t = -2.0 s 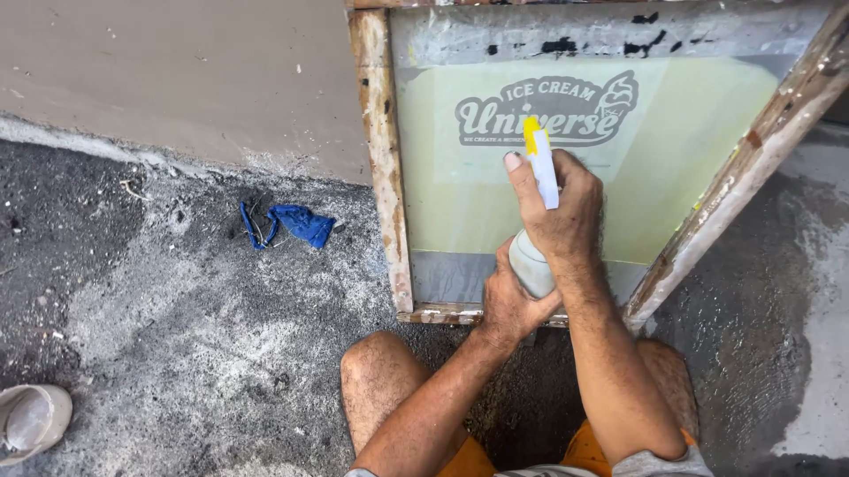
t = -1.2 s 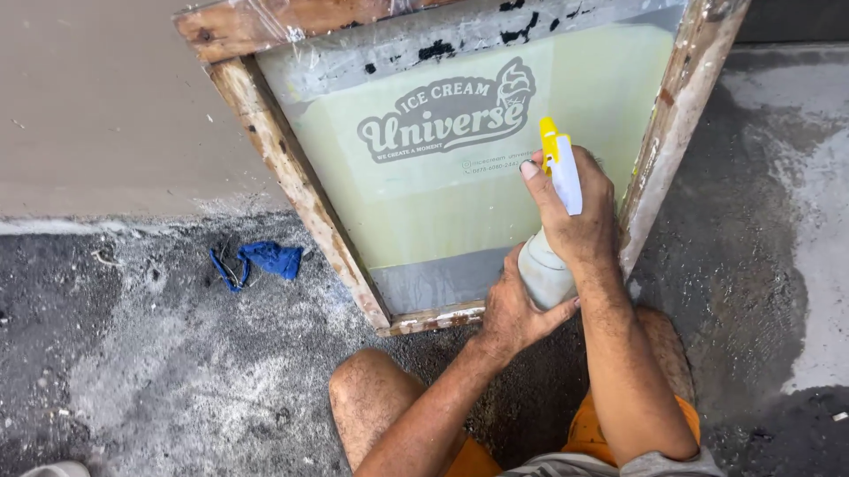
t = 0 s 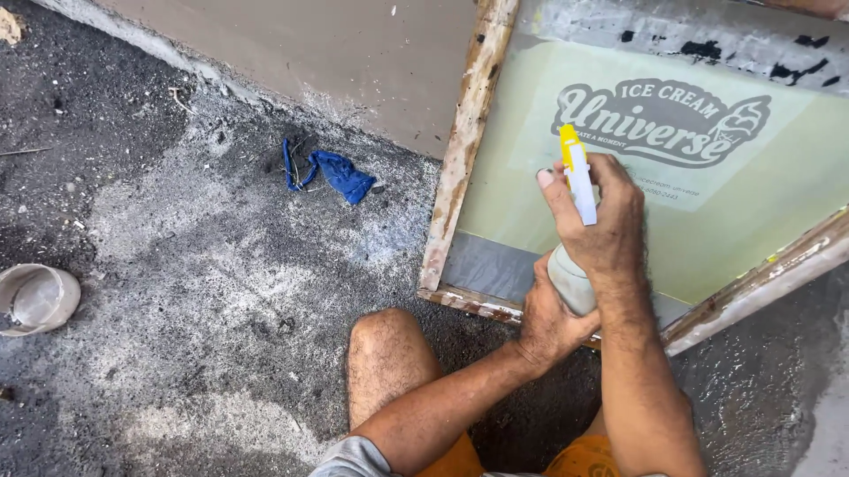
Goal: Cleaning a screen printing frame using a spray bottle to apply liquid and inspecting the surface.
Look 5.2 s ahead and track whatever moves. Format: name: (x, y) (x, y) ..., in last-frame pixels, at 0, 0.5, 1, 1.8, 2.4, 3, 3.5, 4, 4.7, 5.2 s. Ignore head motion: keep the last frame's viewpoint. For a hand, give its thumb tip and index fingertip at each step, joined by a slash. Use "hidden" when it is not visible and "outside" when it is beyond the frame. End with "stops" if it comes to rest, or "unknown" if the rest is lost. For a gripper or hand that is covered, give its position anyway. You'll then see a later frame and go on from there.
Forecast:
white spray bottle with yellow nozzle: (577, 236) (578, 233) (581, 232) (585, 233) (589, 245) (580, 283) (571, 305) (620, 327) (636, 335) (605, 357)
left hand: (613, 306)/(557, 252) (613, 306)/(557, 247) (616, 304)/(560, 246) (618, 305)/(561, 244) (623, 311)/(565, 251) (611, 344)/(559, 285) (613, 366)/(584, 308) (630, 391)/(593, 326) (626, 386)/(589, 313) (582, 404)/(554, 332)
right hand: (540, 182)/(562, 162) (541, 178)/(562, 162) (546, 174)/(567, 162) (551, 173)/(571, 168) (559, 184)/(578, 182) (543, 232)/(564, 225) (512, 286)/(536, 255) (627, 283)/(648, 278) (662, 316)/(681, 297) (617, 336)/(631, 323)

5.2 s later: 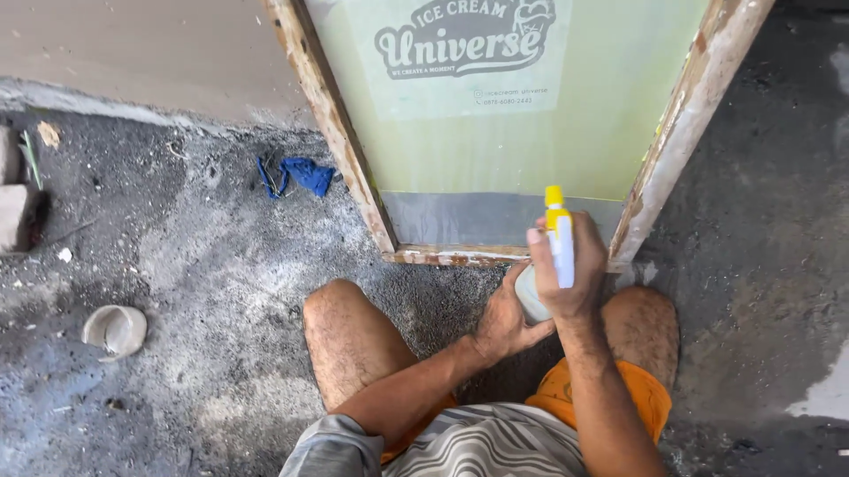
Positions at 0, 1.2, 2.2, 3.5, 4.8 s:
white spray bottle with yellow nozzle: (549, 268) (552, 267) (636, 179) outside hidden
wooden screen printing frame: (494, 90) (494, 90) (478, 65) hidden hidden
left hand: (556, 322)/(517, 260) (573, 318)/(547, 271) (305, 80)/(317, 77) unknown
right hand: (529, 239)/(540, 225) (531, 236)/(549, 221) (654, 112)/(662, 98) unknown

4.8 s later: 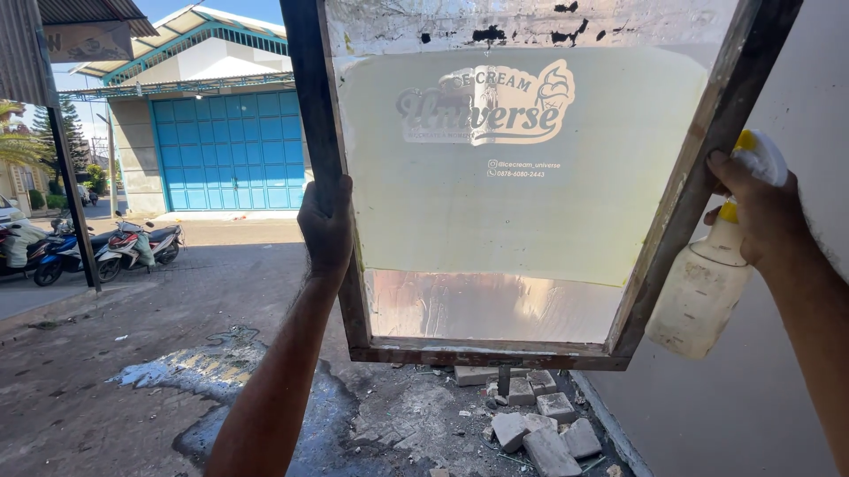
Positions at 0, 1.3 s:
white spray bottle with yellow nozzle: (714, 258) (712, 286)
wooden screen printing frame: (511, 166) (539, 172)
left hand: (346, 181)/(342, 195) (396, 154)/(380, 168)
right hand: (715, 160)/(718, 158) (741, 202)/(739, 197)

